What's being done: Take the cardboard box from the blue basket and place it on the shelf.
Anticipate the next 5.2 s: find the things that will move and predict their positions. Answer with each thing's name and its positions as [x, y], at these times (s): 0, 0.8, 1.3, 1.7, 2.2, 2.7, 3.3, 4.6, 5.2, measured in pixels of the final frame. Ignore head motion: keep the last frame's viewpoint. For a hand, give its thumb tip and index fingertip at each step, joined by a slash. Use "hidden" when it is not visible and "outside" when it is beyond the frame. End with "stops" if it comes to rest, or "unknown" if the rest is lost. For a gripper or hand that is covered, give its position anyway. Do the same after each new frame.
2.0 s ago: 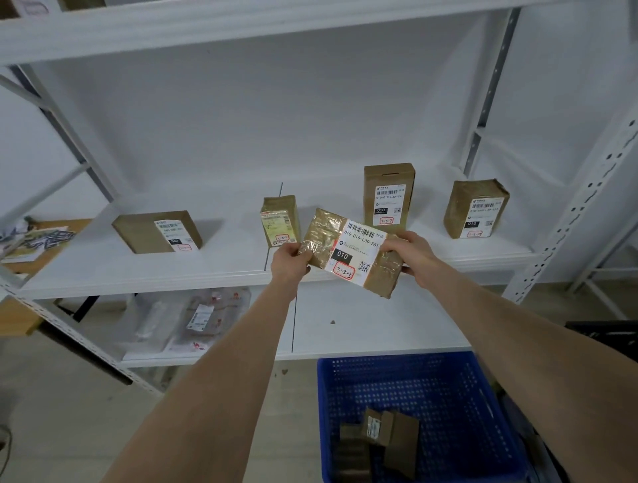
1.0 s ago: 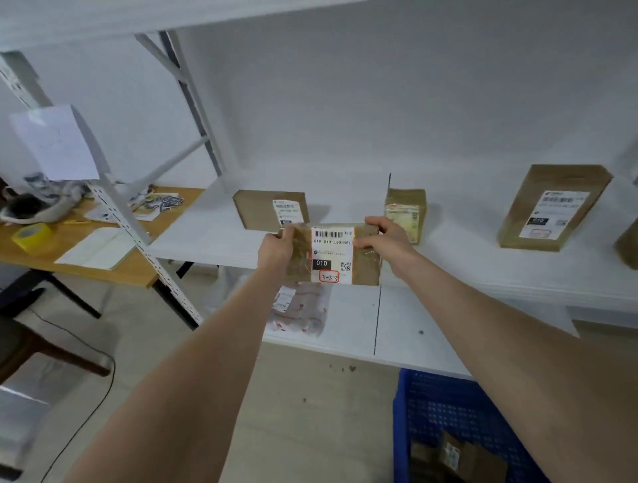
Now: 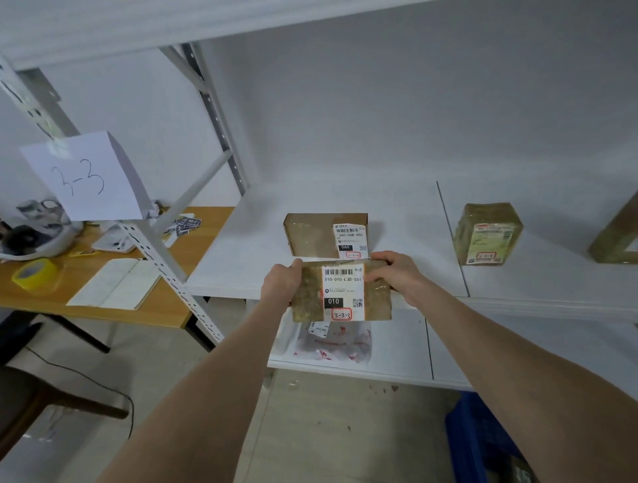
wide taped cardboard box: [342, 291] [390, 261] [415, 265] [415, 264] [411, 254] [409, 243] stops
left hand: [297, 260]/[295, 277] [349, 225]/[346, 234] [377, 247]/[369, 242] [387, 258]/[391, 234] [392, 263]/[401, 233] [394, 256]/[399, 224] [420, 299]/[430, 273] outside outside/[595, 481]
right hand: [364, 282]/[369, 257] [415, 248]/[424, 230] [460, 259]/[453, 248] [444, 268]/[435, 240] [435, 264]/[421, 232] [425, 257]/[419, 223] [477, 310]/[471, 274] outside outside

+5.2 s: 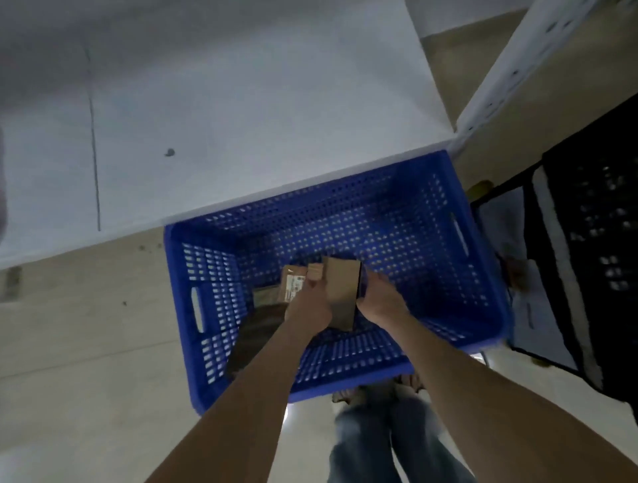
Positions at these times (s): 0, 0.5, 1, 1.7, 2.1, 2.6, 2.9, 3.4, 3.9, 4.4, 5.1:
tall flat cardboard box: [341, 293] [339, 295] [315, 285] [311, 261] [317, 238] [292, 113] outside outside hidden hidden hidden
left hand: [320, 303]/[321, 275] [319, 293]/[319, 273] [306, 291]/[305, 280] [287, 244]/[290, 257] [248, 218]/[241, 231] unknown
right hand: [362, 296]/[368, 267] [347, 281]/[360, 272] [323, 275]/[330, 276] [311, 271]/[329, 257] [348, 277]/[333, 224] unknown

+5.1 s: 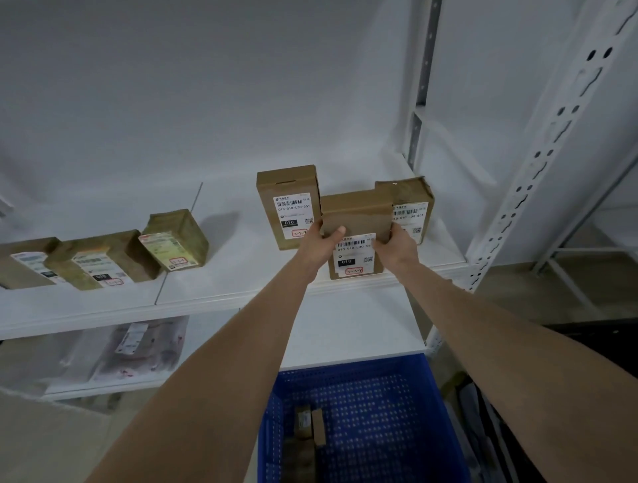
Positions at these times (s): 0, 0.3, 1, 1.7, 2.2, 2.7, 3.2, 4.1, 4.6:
tall flat cardboard box: [356, 235] [355, 231] [354, 228] [348, 219] [348, 216] stops
small flat cardboard box with barcode label: [319, 427] [319, 427] [319, 427] [319, 427] [319, 427] [319, 427] [319, 427] [317, 420] [327, 415]
left hand: [344, 227]/[334, 220] [344, 216]/[316, 182] [337, 205]/[344, 172] [330, 197]/[339, 159] [324, 215]/[328, 167] [307, 274]/[311, 240] [289, 395]/[290, 370] [308, 440]/[304, 424] [306, 427]/[304, 416]
right hand: [373, 240]/[382, 229] [370, 228]/[402, 199] [368, 214]/[360, 175] [361, 201]/[354, 165] [365, 213]/[358, 161] [350, 264]/[335, 233] [328, 385]/[317, 357] [308, 435]/[326, 414] [328, 418]/[334, 408]

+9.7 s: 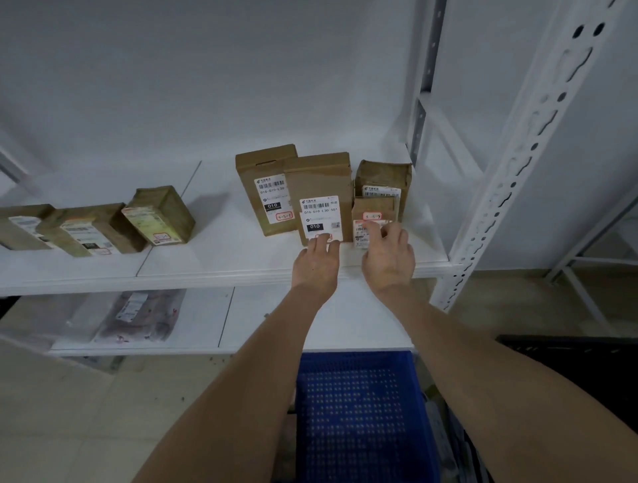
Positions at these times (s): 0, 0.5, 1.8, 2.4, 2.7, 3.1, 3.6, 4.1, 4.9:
small taped cardboard box: [275, 399] [275, 399] [290, 396] [292, 378] [282, 342] [265, 300] [243, 272] [175, 282] [143, 295]
left hand: [324, 267]/[333, 236] [264, 347]/[269, 318] [287, 401]/[288, 405] [285, 364]/[276, 366] [281, 318]/[280, 332] [251, 298]/[260, 285] [222, 272]/[229, 248] [190, 263]/[203, 254] [139, 275]/[156, 280]
right hand: [374, 250]/[372, 222] [312, 337]/[305, 314] [289, 396]/[292, 400] [291, 393]/[301, 379] [293, 358]/[299, 335] [309, 289]/[316, 283] [267, 272]/[280, 270] [205, 253]/[224, 253] [185, 276]/[205, 266]

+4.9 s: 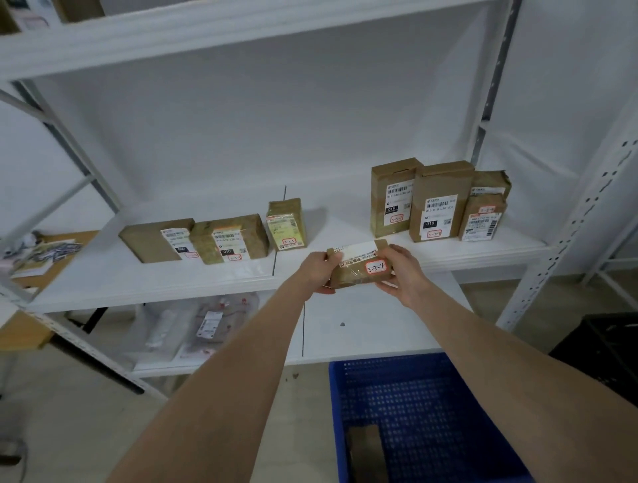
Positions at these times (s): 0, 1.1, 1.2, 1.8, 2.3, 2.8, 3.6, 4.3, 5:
small taped cardboard box: [359, 264] [281, 256] [278, 254] [284, 254] [291, 251] [314, 243] [319, 231] stops
left hand: [340, 253]/[339, 262] [250, 241]/[259, 241] [247, 239]/[254, 234] [257, 250]/[266, 243] [265, 249]/[273, 241] [290, 244]/[298, 240] [302, 237]/[305, 231] [323, 257]/[328, 237] [403, 351]/[397, 333]
right hand: [376, 252]/[381, 248] [286, 247]/[290, 239] [283, 247]/[287, 237] [296, 253]/[292, 246] [306, 247]/[300, 244] [326, 250]/[323, 237] [328, 245]/[329, 222] [348, 271]/[364, 242] [429, 353]/[432, 324]

